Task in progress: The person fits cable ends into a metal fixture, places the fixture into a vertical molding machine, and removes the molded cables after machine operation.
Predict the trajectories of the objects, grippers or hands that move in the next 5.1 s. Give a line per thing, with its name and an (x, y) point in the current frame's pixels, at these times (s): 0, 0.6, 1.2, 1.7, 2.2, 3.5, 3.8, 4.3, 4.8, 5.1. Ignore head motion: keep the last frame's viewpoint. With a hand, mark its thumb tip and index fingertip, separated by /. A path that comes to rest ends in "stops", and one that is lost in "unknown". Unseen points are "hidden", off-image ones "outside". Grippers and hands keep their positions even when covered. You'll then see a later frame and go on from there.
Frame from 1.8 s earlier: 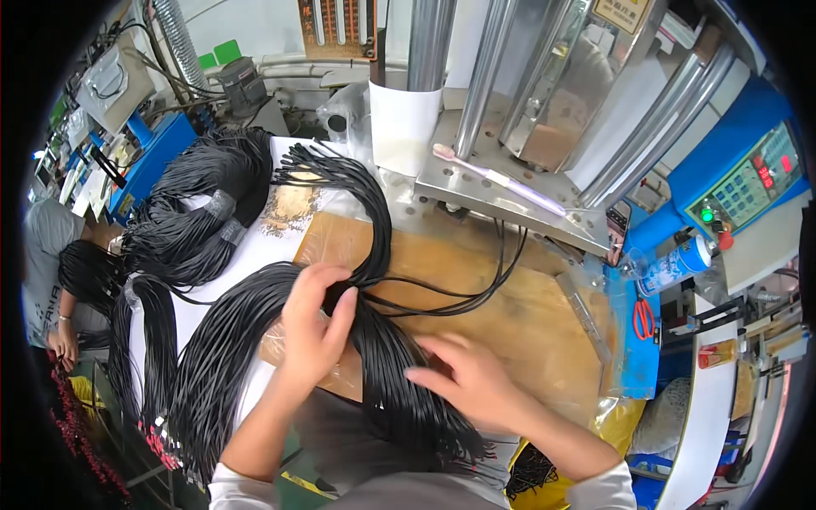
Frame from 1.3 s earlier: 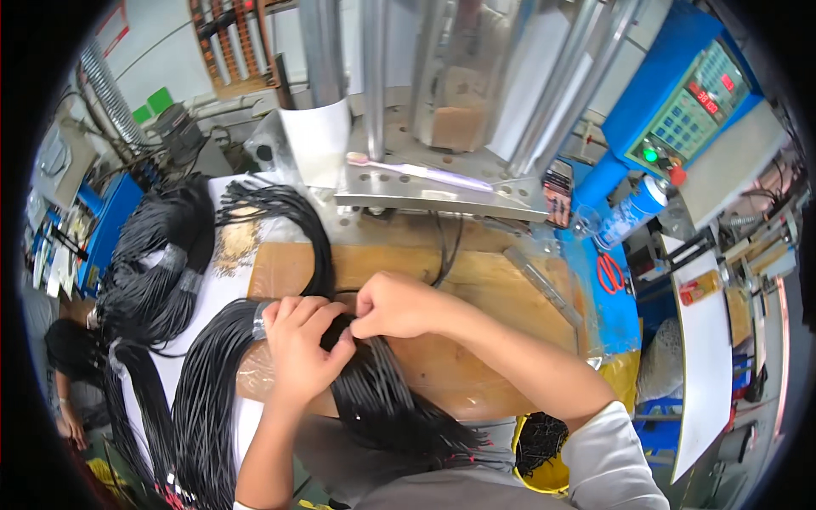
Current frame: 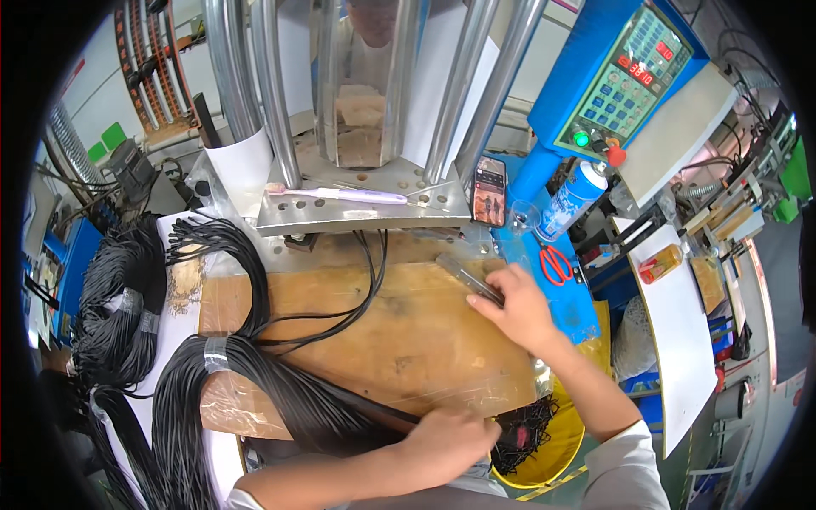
metal fixture bar: (472, 282) (453, 278) (426, 278) (427, 277) (426, 275) (432, 272) (428, 278) (456, 337) (447, 342) (447, 342)
bunch of four black cables: (354, 312) (354, 312) (354, 312) (354, 312) (354, 312) (354, 312) (354, 312) (354, 312) (356, 289) (355, 277)
bunch of four black cables: (402, 418) (400, 362) (406, 364) (408, 365) (408, 367) (414, 362) (413, 368) (430, 386) (446, 393) (446, 393)
left hand: (473, 446)/(475, 437) (422, 288)/(433, 298) (437, 298)/(434, 308) (424, 291)/(422, 300) (425, 290)/(423, 300) (409, 276)/(413, 290) (419, 284)/(421, 302) (426, 296)/(423, 320) (361, 252)/(357, 245) (371, 250)/(368, 246)
right hand: (477, 300)/(492, 286) (459, 260)/(443, 259) (444, 279)/(428, 267) (442, 280)/(428, 263) (442, 279)/(425, 264) (435, 287)/(433, 278) (430, 296)/(432, 289) (443, 332)/(449, 332) (449, 159)/(440, 152) (448, 152)/(436, 144)

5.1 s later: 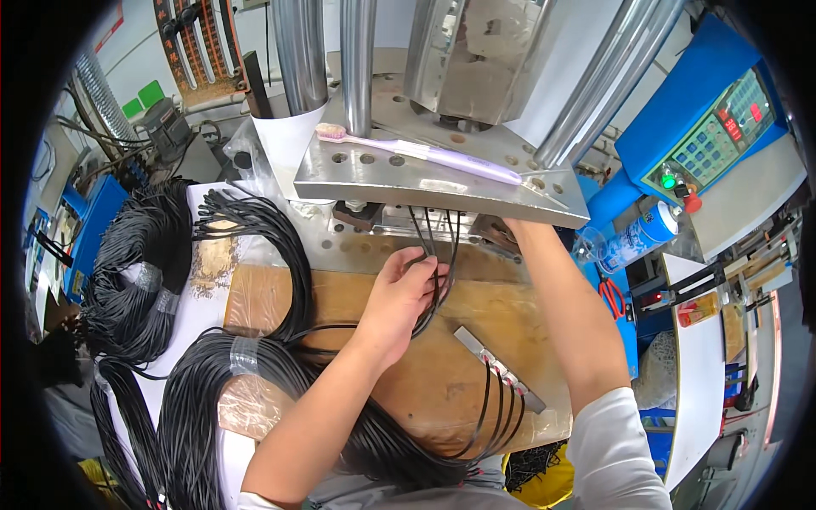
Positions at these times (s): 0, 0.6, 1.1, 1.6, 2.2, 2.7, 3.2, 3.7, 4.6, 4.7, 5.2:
metal fixture bar: (500, 368) (500, 368) (501, 370) (464, 235) hidden hidden hidden hidden hidden hidden hidden
metal fixture bar: hidden (472, 288) (583, 325) stops
bunch of four black cables: (430, 303) (455, 394) (294, 286) hidden hidden hidden hidden hidden hidden hidden hidden
bunch of four black cables: (495, 423) (495, 423) (486, 423) (474, 320) (423, 323) (427, 322) (428, 327) (436, 331) (421, 346) stops
left hand: (436, 261)/(429, 252) (468, 365)/(472, 390) (298, 259)/(268, 242) (496, 345)/(477, 284) (452, 262)/(444, 236) (437, 228)/(435, 199) (437, 237)/(432, 200) (430, 249)/(431, 218) (300, 429)/(315, 408) (301, 428)/(317, 408) (312, 473)/(321, 423)
right hand: (522, 160)/(509, 148) (489, 294)/(496, 297) (532, 410)/(540, 387) (510, 236)/(499, 231) (472, 183)/(470, 166) (438, 210)/(434, 194) (449, 225)/(447, 207) (459, 246)/(459, 218) (518, 435)/(503, 412) (519, 435)/(503, 412) (504, 432)/(502, 407)

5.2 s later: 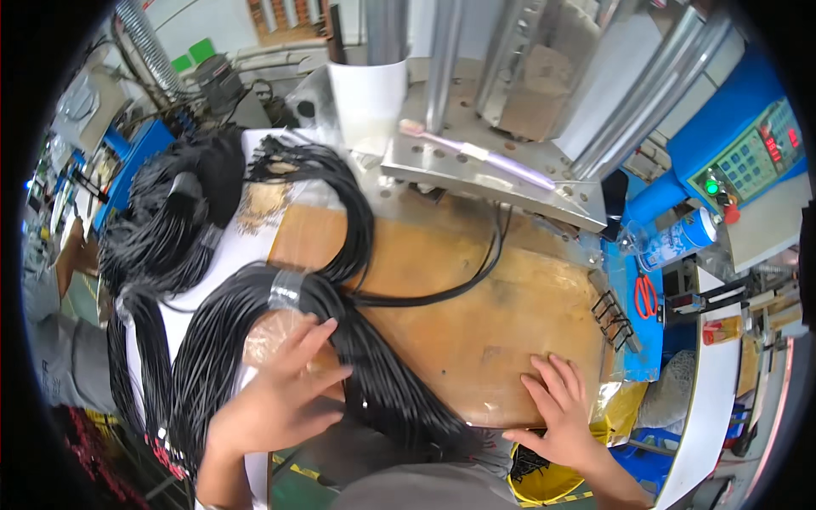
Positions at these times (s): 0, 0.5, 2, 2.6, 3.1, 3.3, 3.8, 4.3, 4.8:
metal fixture bar: (615, 311) hidden (631, 315) (575, 289) (553, 274) (546, 266) (535, 266) (556, 278) (541, 270)
left hand: (331, 420)/(356, 365) (104, 370)/(219, 233) (571, 297)/(567, 309) (532, 267)/(528, 277) (540, 300)/(539, 300) (540, 302)/(536, 305) (534, 286)/(527, 294) (527, 274)/(526, 287) (532, 278)/(527, 295)
right hand: (529, 408)/(533, 381) (412, 366)/(416, 347) (654, 322)/(642, 318) (591, 255)/(570, 262) (566, 270)/(551, 249) (555, 276)/(541, 255) (548, 281)/(537, 258) (565, 275)/(550, 257) (551, 284)/(538, 263)

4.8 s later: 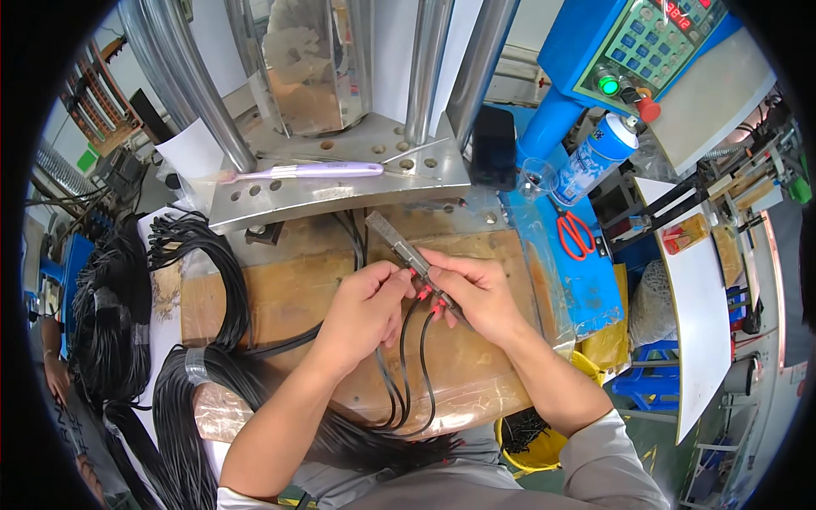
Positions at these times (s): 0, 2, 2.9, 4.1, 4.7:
metal fixture bar: (414, 263) (448, 340) (448, 340) (455, 265) hidden
bunch of four black cables: (309, 335) (352, 275) (379, 347) hidden hidden
bunch of four black cables: (405, 376) (445, 398) (445, 398) (436, 361) (431, 192)
left hand: (410, 274)/(414, 292) (347, 240)/(355, 230) (384, 307)/(409, 321) (449, 301)/(412, 236) (402, 243)/(398, 229)
right hand: (436, 270)/(419, 252) (440, 113)/(434, 107) (441, 194)/(444, 204) (489, 241)/(476, 235) (442, 110)/(442, 99)

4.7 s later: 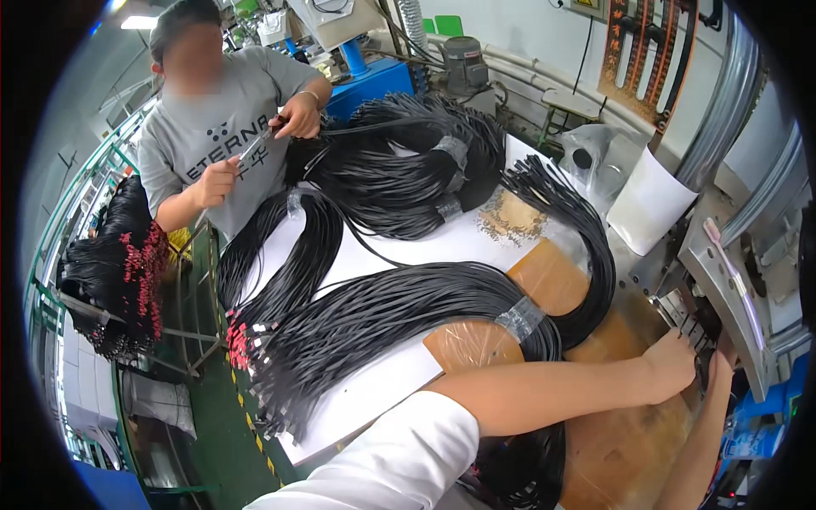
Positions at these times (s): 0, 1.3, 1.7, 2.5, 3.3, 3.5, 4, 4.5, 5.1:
bunch of four black cables: (697, 366) (621, 387) (625, 383) (626, 382) (637, 390) stops
left hand: (669, 382)/(673, 370) (677, 313)/(691, 291) (688, 318)/(691, 291) (685, 337)/(698, 306) (481, 425)/(508, 382) (474, 384)/(500, 370) (476, 394)/(524, 383) (551, 386)/(566, 357) (576, 414)/(599, 395)
right hand: (734, 310)/(739, 300) (697, 330)/(698, 328) (699, 328)/(704, 319) (686, 332)/(691, 318) outside/(610, 493) outside/(607, 495) outside/(621, 493) (566, 477)/(589, 451) (590, 435)/(588, 444)

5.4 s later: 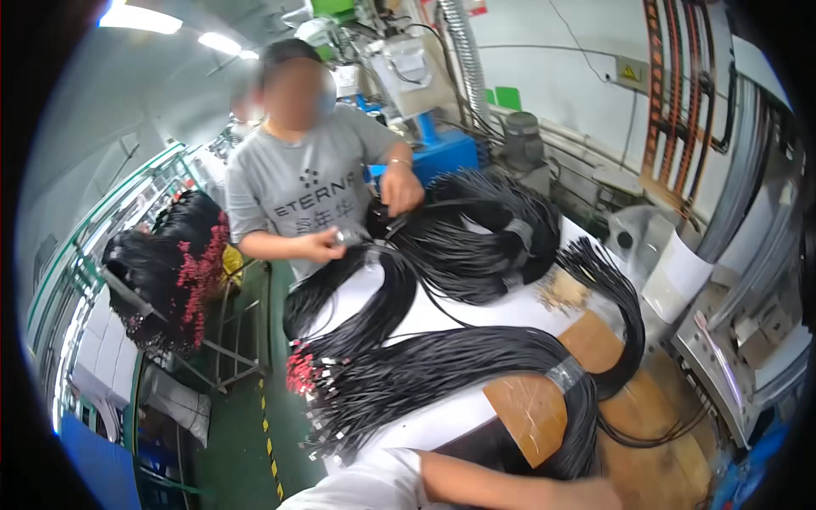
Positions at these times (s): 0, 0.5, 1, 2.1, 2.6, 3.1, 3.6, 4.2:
metal fixture bar: hidden hidden (721, 502) (718, 460) (714, 472) (714, 469) stops
bunch of four black cables: outside (639, 507) (650, 498) (648, 503) (649, 502) (658, 500) (649, 506) (651, 506)
left hand: outside outside (723, 459)/(722, 461) (698, 480)/(691, 484) (700, 468)/(692, 472) (713, 437)/(705, 452) (701, 465)/(693, 472) (707, 452)/(695, 467)

